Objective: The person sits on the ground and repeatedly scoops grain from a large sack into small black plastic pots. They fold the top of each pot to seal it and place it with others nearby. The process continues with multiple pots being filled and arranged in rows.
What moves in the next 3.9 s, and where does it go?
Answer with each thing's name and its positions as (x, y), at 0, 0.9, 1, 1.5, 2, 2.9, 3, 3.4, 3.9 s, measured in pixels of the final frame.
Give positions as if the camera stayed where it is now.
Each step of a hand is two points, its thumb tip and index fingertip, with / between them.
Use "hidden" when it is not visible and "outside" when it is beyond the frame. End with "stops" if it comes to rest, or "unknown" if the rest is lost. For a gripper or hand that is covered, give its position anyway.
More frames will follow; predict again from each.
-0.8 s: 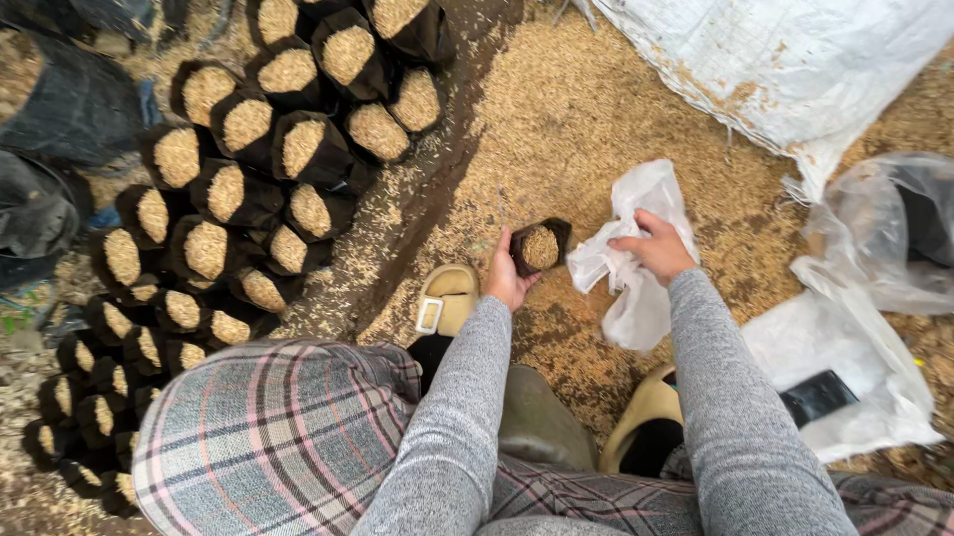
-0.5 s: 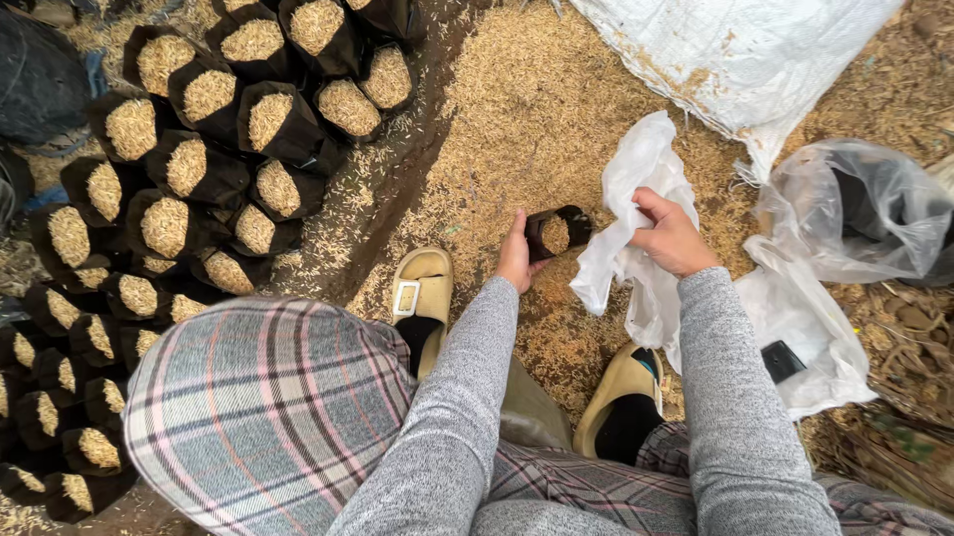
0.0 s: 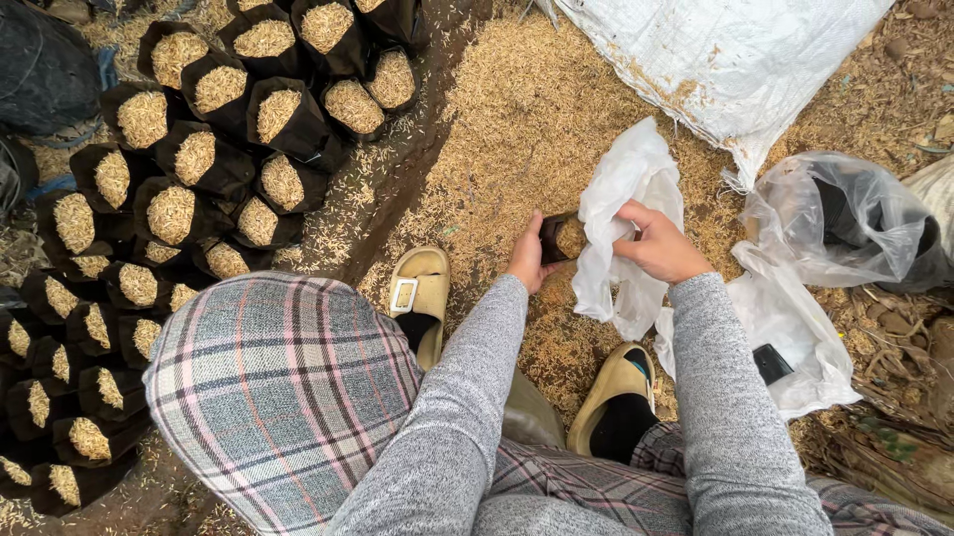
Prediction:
small black plastic pot of grain: (562, 238) (501, 226) (500, 225) (511, 230) (530, 217) (531, 217) (543, 220) (554, 229) (542, 212)
thin white plastic bag: (626, 223) (595, 256) (589, 257) (587, 227) (599, 221) (634, 257) stops
left hand: (535, 208)/(558, 224) (461, 197)/(487, 206) (458, 197)/(486, 205) (472, 203)/(493, 213) (494, 204)/(518, 196) (495, 195)/(522, 191) (509, 200)/(533, 194) (515, 203)/(541, 199) (516, 190)/(550, 207)
right hand: (615, 248)/(601, 219) (544, 282)/(547, 242) (540, 279)/(543, 246) (578, 228)/(570, 195) (591, 226)/(586, 196) (562, 206)/(565, 205) (566, 203)/(568, 204) stops

